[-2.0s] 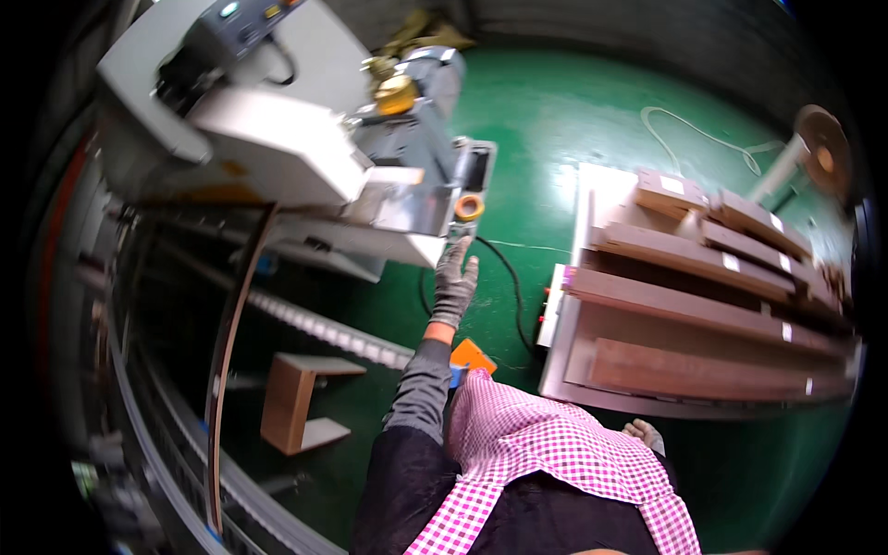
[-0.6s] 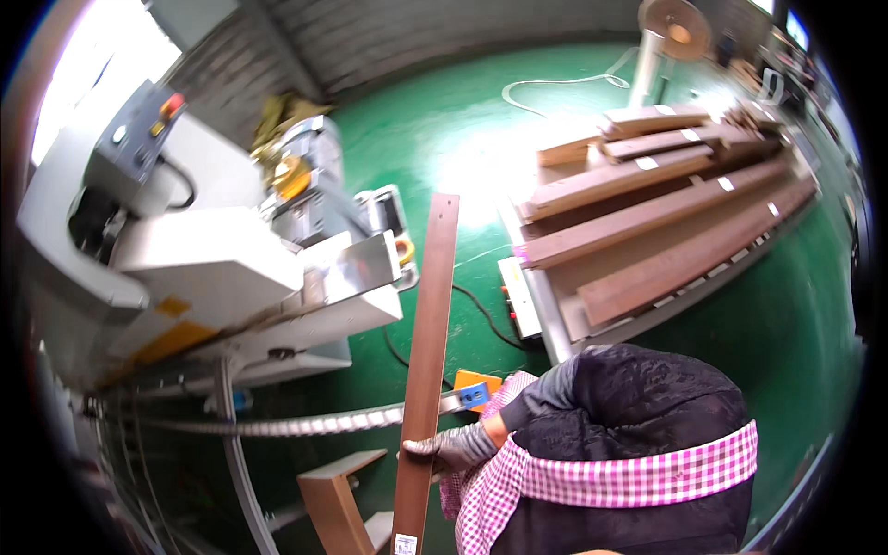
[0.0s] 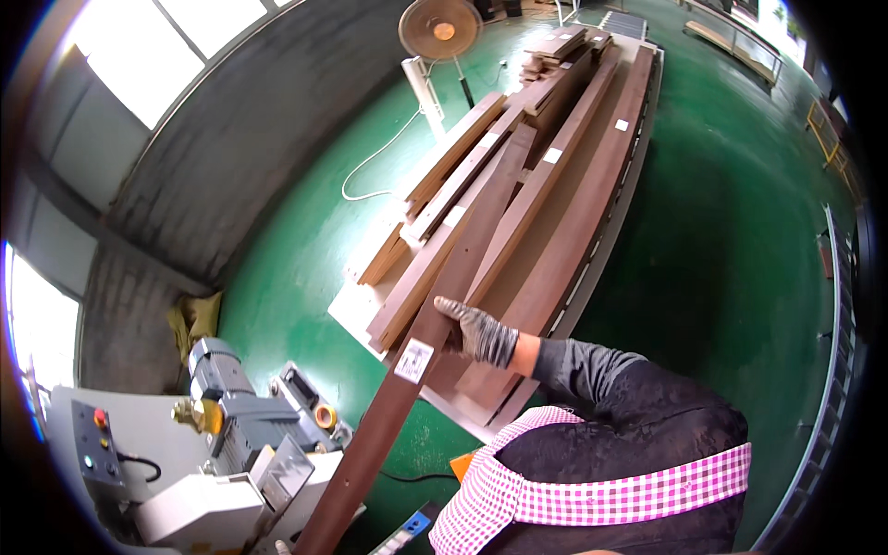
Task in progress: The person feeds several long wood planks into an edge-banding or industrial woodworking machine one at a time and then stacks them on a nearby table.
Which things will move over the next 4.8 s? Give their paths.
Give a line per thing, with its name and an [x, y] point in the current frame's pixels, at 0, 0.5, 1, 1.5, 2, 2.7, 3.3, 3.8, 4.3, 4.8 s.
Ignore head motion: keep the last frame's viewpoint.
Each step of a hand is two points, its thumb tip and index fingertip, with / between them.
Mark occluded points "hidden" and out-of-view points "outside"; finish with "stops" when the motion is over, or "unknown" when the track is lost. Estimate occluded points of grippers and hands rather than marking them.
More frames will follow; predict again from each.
long brown wood plank: [416, 354] [469, 219] [502, 181] [515, 166] [528, 168] stops
long brown wood plank: hidden hidden hidden hidden hidden outside outside outside outside [424, 326]
left hand: outside/[276, 541] [310, 464]/[275, 436] [390, 370]/[357, 347] [420, 317]/[395, 297] [340, 446]/[313, 445] outside outside outside outside [347, 546]/[297, 524]
right hand: [438, 299]/[426, 310] [476, 209]/[470, 216] [556, 254]/[545, 260] [616, 279]/[607, 283] [567, 309]/[554, 314] [449, 411]/[444, 422] [399, 473]/[403, 477] [365, 499]/[379, 501] [360, 434]/[351, 445] [423, 326]/[409, 337]

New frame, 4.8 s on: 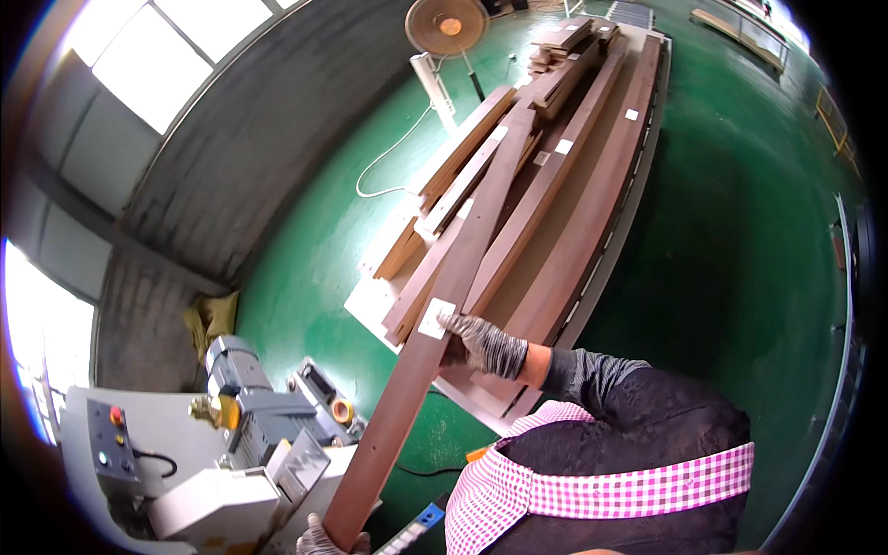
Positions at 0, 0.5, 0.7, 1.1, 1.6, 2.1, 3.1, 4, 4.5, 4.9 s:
long brown wood plank: [438, 315] [491, 210] [505, 183] [522, 159] [525, 162] hidden hidden hidden hidden hidden
left hand: [362, 537]/[313, 516] [350, 454]/[312, 425] [374, 404]/[338, 380] [424, 327]/[394, 314] [412, 346]/[380, 339] [381, 528]/[362, 540] outside outside outside outside
right hand: [438, 317]/[425, 328] [491, 217]/[482, 222] [507, 217]/[503, 223] [631, 254]/[619, 258] [640, 271]/[631, 275] [540, 228]/[533, 229] [428, 384]/[426, 387] [453, 388]/[454, 389] [443, 409]/[445, 410] [369, 484]/[376, 484]

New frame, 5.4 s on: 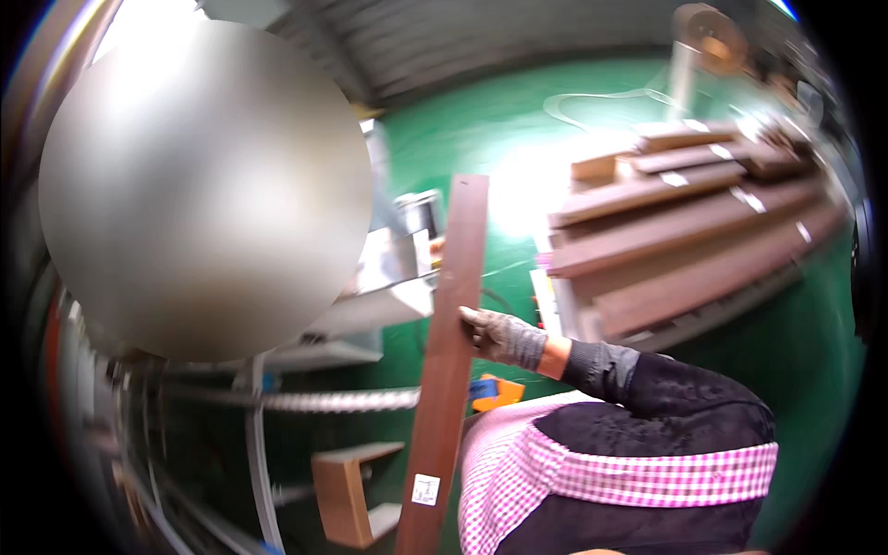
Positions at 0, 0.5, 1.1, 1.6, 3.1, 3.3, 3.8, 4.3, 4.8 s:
wide brown wood plank: [433, 451] [669, 225] [682, 196] [702, 193] [710, 201] stops
narrow brown wood plank: hidden hidden hidden hidden [210, 378] [210, 378] [237, 421] [319, 434] [632, 260]
left hand: outside [442, 366]/[430, 312] [529, 259]/[529, 212] [580, 252]/[580, 216] [486, 284]/[469, 266] [354, 387]/[324, 383] [285, 420]/[247, 420] [356, 482]/[335, 477] [496, 389]/[469, 361]
right hand: [465, 307]/[458, 314] [661, 228]/[640, 225] [684, 208]/[674, 211] [754, 298]/[745, 296] [697, 243]/[689, 242] [652, 225]/[644, 222] [586, 256]/[579, 257] [536, 319]/[521, 322] [552, 301]/[524, 308]

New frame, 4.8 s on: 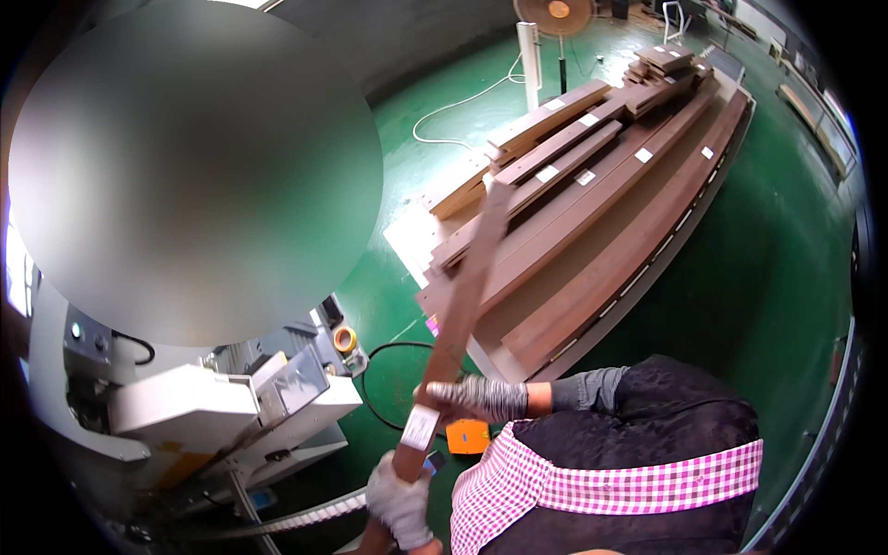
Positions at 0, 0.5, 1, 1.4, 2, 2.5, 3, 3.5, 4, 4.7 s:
narrow brown wood plank: [423, 416] [534, 197] [544, 169] [536, 173] stops
narrow brown wood plank: hidden hidden hidden hidden hidden outside outside outside [297, 536] [526, 277]
left hand: [429, 471]/[392, 458] [437, 317]/[410, 288] [449, 266]/[431, 245] [447, 291]/[416, 274] [366, 497]/[344, 505] [330, 545]/outside [287, 549]/outside [286, 548]/[259, 553] outside [450, 381]/[420, 351]
right hand: [433, 387]/[416, 397] [532, 184]/[524, 190] [579, 245]/[568, 248] [590, 337]/[580, 343] [477, 361]/[468, 362] [441, 385]/[438, 383] [465, 375]/[467, 372] [518, 373]/[519, 371] [475, 406]/[476, 410] [516, 261]/[505, 272]

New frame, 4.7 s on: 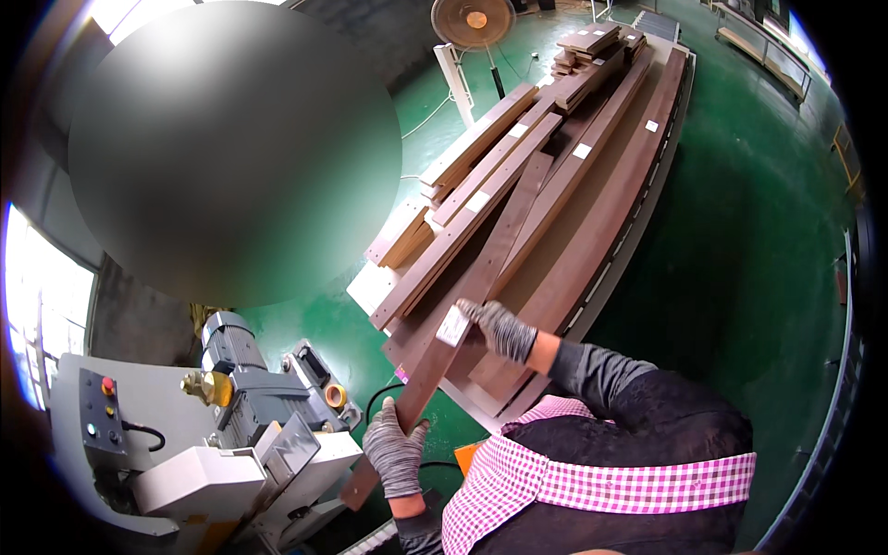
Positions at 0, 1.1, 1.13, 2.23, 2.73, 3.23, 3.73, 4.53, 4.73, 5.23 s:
narrow brown wood plank: [454, 326] [476, 198] stops
narrow brown wood plank: hidden hidden hidden hidden outside outside outside [318, 549] [344, 496] [449, 307]
left hand: [422, 425]/[387, 402] [412, 304]/[389, 287] [412, 305]/[387, 286] [457, 357]/[438, 331] [473, 334]/[447, 312] [345, 513]/[323, 526] outside [353, 526]/[332, 530] [391, 483]/[360, 482] [398, 445]/[359, 422]
right hand: [460, 300]/[454, 312] [554, 268]/[547, 273] [556, 260]/[550, 265] [567, 173]/[580, 184] [563, 230]/[560, 218] [472, 230]/[474, 214] [426, 306]/[419, 288] [400, 441]/[395, 434] [391, 456]/[395, 460] [476, 272]/[468, 284]

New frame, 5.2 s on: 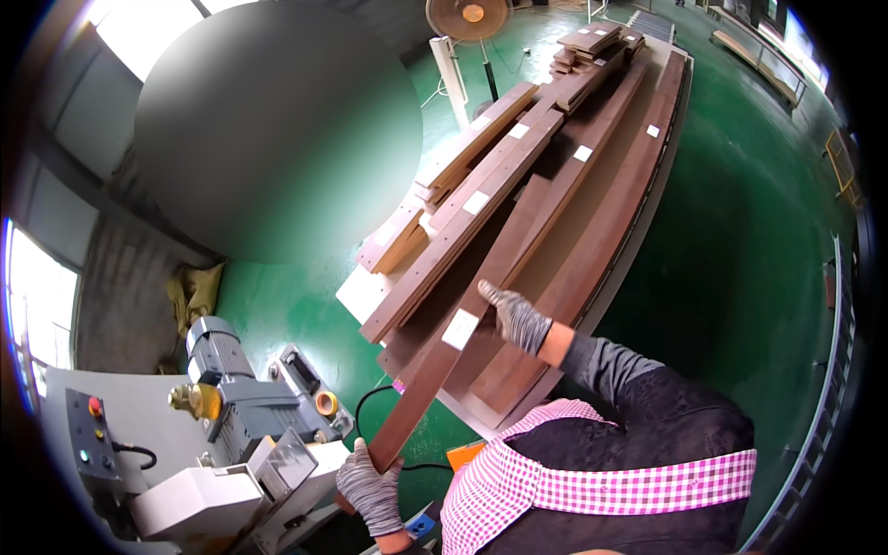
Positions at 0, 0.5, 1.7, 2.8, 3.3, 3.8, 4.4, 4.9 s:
narrow brown wood plank: [461, 329] [482, 192] [525, 109] [509, 133] stops
left hand: [401, 462]/[360, 440] [408, 326]/[379, 310] [465, 201]/[440, 192] outside outside outside outside outside
right hand: [479, 282]/[470, 294] [488, 201]/[486, 206] [633, 312]/[627, 315] [463, 322]/[456, 320] [404, 449]/[405, 444] [404, 451]/[405, 447] [429, 442]/[430, 439] [432, 457]/[433, 455]

